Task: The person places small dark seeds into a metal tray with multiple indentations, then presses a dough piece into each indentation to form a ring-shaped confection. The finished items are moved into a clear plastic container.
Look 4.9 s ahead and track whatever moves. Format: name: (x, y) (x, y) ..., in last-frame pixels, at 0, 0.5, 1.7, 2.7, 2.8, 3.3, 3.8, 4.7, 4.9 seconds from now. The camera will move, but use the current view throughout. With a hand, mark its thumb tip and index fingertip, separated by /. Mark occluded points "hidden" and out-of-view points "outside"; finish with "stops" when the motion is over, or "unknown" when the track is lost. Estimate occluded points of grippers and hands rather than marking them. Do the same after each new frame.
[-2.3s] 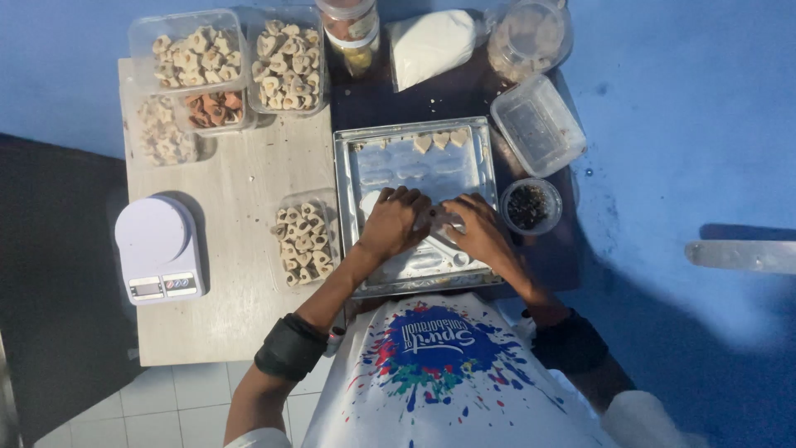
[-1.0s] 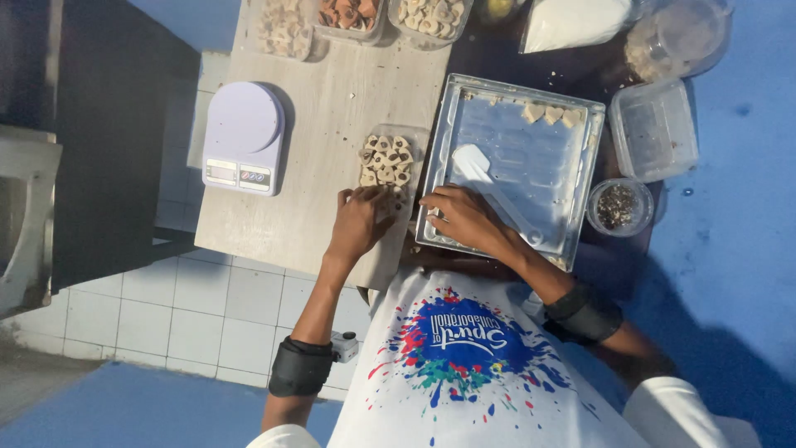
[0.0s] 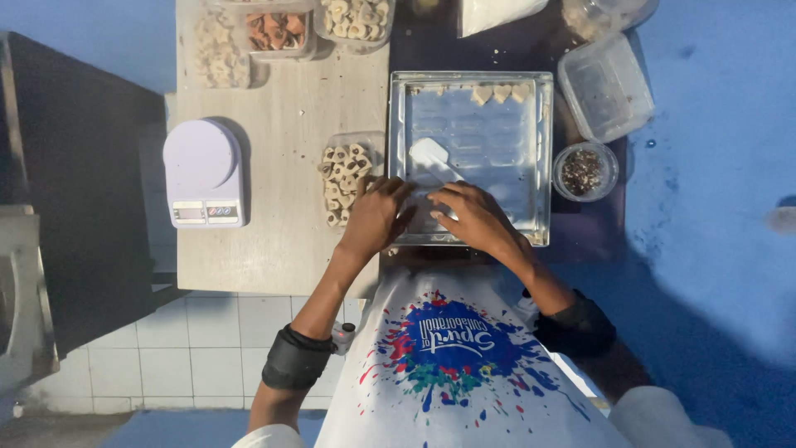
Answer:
left hand: (412, 209)/(414, 186) (470, 215)/(477, 194) (490, 221)/(493, 202) stops
right hand: (435, 216)/(431, 197) (541, 200)/(540, 186) (555, 178)/(557, 176) (569, 179)/(570, 162) (568, 177)/(568, 160) (567, 179)/(572, 172) (571, 175)/(570, 167) (576, 174)/(578, 167) (581, 173)/(580, 164)

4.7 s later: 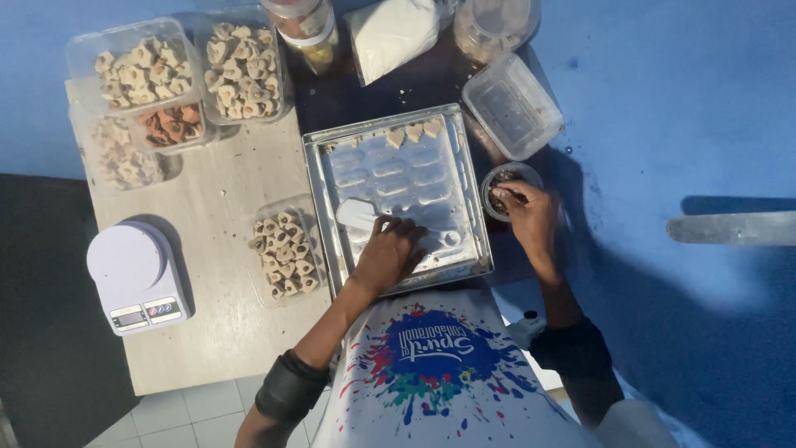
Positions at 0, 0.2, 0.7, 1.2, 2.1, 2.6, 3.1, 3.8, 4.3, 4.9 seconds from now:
right hand: (497, 192)/(497, 186) (500, 191)/(499, 183) (494, 192)/(492, 189) (494, 195)/(490, 187) (493, 199)/(489, 190) (498, 202)/(493, 193) (509, 208)/(503, 199) (503, 207)/(498, 196) (466, 226)/(464, 220) (438, 231)/(435, 224)

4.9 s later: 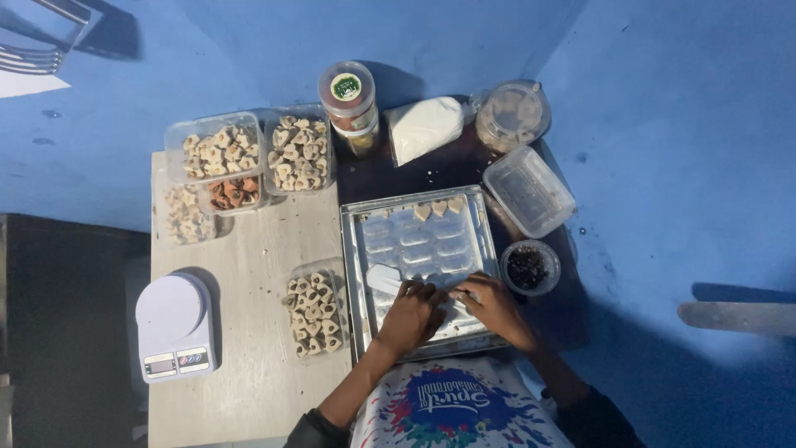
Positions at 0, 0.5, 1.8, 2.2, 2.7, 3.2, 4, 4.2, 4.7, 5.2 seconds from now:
left hand: (442, 314)/(445, 297) (440, 315)/(443, 295) (442, 312)/(443, 296) (439, 313)/(441, 299) (441, 312)/(443, 295) (440, 313)/(442, 299) (432, 286)/(435, 261) (435, 259)/(438, 233) (423, 236)/(432, 213) (436, 282)/(450, 264)

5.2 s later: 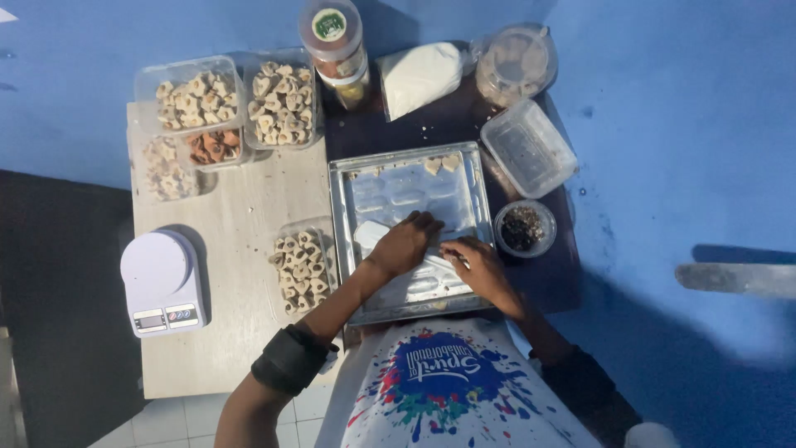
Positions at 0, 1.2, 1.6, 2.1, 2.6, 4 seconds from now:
left hand: (425, 242)/(441, 223) (436, 256)/(443, 235) (434, 256)/(439, 238) (434, 253)/(437, 237) (435, 254)/(439, 238) (441, 285)/(446, 249)
right hand: (448, 260)/(442, 250) (439, 263)/(438, 255) (440, 264)/(440, 250) (441, 272)/(437, 260) (436, 274)/(436, 258) (451, 270)/(452, 243)

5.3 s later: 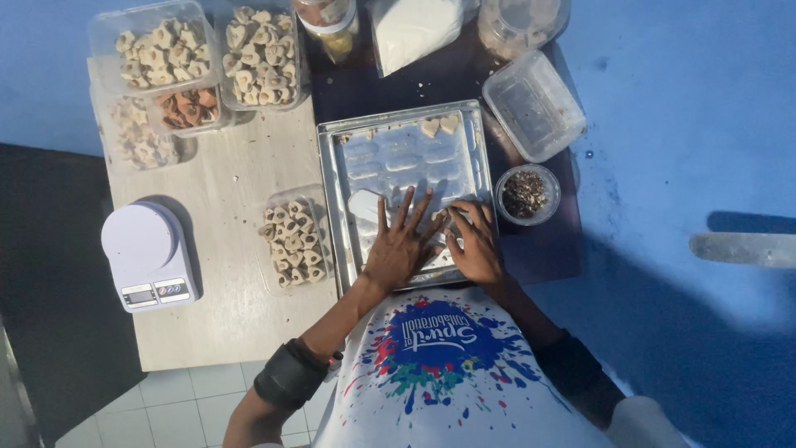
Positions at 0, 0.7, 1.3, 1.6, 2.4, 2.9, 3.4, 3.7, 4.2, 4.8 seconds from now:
left hand: (439, 249)/(447, 212) (445, 253)/(445, 212) (441, 254)/(441, 214) (442, 252)/(445, 213) (440, 254)/(443, 217) (440, 256)/(444, 217) (428, 243)/(418, 199) (438, 248)/(436, 208) (444, 257)/(443, 215) (443, 254)/(440, 213)

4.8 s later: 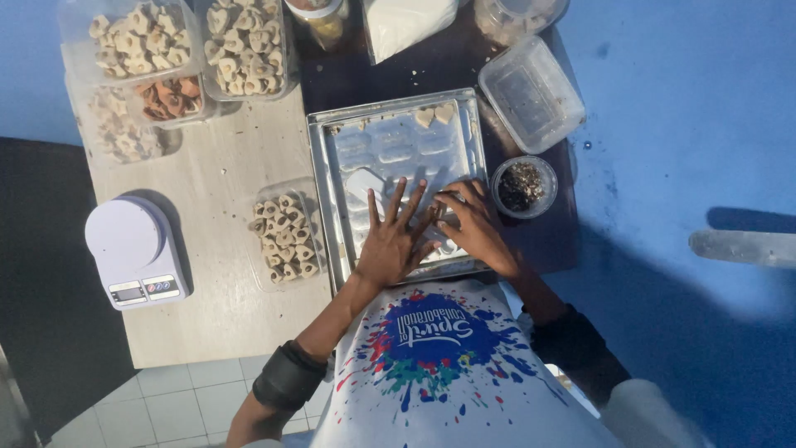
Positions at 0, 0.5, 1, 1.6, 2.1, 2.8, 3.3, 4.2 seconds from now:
heart-shaped dough piece: (439, 208) (437, 207) (437, 206) (438, 206) (439, 206) (437, 205) (436, 207) (401, 200)
left hand: (441, 245)/(437, 203) (436, 239)/(437, 200) (439, 243)/(437, 204) (439, 240)/(435, 201) (439, 242)/(439, 203) (436, 238)/(439, 199) (426, 232)/(411, 184) (404, 219)/(390, 185)
right hand: (440, 224)/(437, 197) (441, 224)/(437, 196) (442, 224)/(438, 196) (442, 225)/(438, 198) (442, 223)/(438, 195) (440, 223)/(437, 195) (437, 222)/(436, 197) (409, 218)/(400, 190)

